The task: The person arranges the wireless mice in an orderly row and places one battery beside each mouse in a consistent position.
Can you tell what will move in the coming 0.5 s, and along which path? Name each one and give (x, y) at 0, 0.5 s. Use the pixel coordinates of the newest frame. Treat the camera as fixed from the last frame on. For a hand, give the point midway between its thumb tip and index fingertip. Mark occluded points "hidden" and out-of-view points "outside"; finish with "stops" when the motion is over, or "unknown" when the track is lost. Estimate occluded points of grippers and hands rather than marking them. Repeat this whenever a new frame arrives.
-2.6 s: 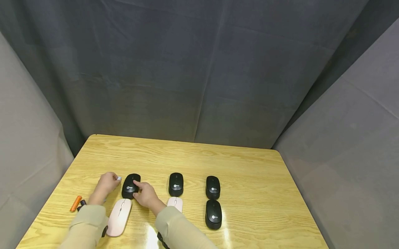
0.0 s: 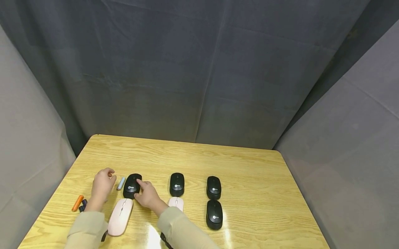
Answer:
left hand: (123, 174) (114, 184)
right hand: (144, 184) (162, 167)

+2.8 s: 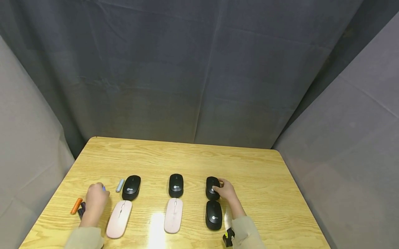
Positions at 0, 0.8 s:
periwinkle blue battery: (104, 189) (148, 163)
left hand: (113, 188) (157, 161)

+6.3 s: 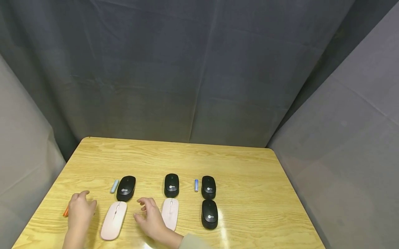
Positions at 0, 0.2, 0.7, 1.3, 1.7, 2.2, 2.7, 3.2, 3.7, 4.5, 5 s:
bright blue battery: (88, 209) (88, 209) (88, 209) (90, 207) (93, 206) (100, 202) (105, 207) (104, 212) (104, 213) (103, 215) (102, 218)
left hand: (100, 195) (99, 199) (98, 202) (100, 205) (102, 202) (110, 197) (115, 204) (114, 208) (114, 210) (113, 210) (94, 199)
right hand: (143, 205) (136, 210) (129, 214) (128, 214) (128, 215) (128, 215) (128, 215) (128, 215) (128, 215) (128, 215) (133, 208)

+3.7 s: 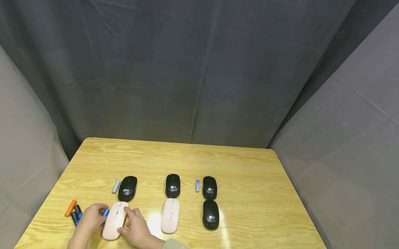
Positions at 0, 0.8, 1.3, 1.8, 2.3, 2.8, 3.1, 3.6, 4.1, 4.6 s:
orange battery: (71, 208) (71, 208) (71, 208) (71, 208) (71, 208) (74, 203) (74, 203) (74, 203) (71, 200) (111, 181)
left hand: (115, 210) (115, 210) (96, 199) (82, 199) (84, 198) (83, 198) (82, 199) (81, 200) (79, 197) (117, 176)
right hand: (129, 215) (129, 215) (134, 208) (169, 190) (212, 190) (220, 200) stops

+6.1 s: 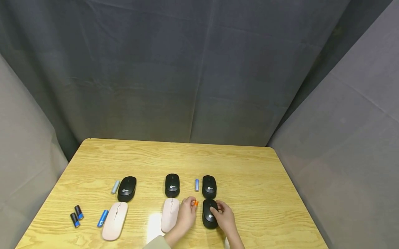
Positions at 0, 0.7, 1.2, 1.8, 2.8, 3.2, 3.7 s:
orange battery: (196, 204) (199, 206) (199, 206) (200, 207) (198, 213) stops
left hand: (201, 201) (204, 204) (204, 205) (205, 205) (174, 184) (145, 180) (101, 188)
right hand: (219, 202) (219, 202) (219, 202) (219, 202) (215, 187) (202, 179) (191, 176)

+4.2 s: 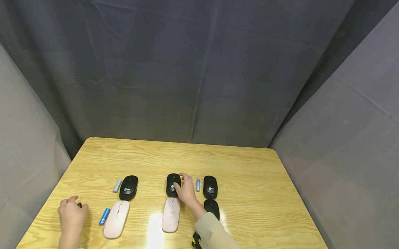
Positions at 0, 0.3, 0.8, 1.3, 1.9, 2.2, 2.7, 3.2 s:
black and blue battery: (80, 205) (80, 205) (81, 206) (81, 205) (83, 204) (84, 202) (88, 197) (112, 179)
left hand: (90, 199) (89, 202) (90, 204) (90, 203) (93, 200) (94, 199) (98, 193) (122, 175)

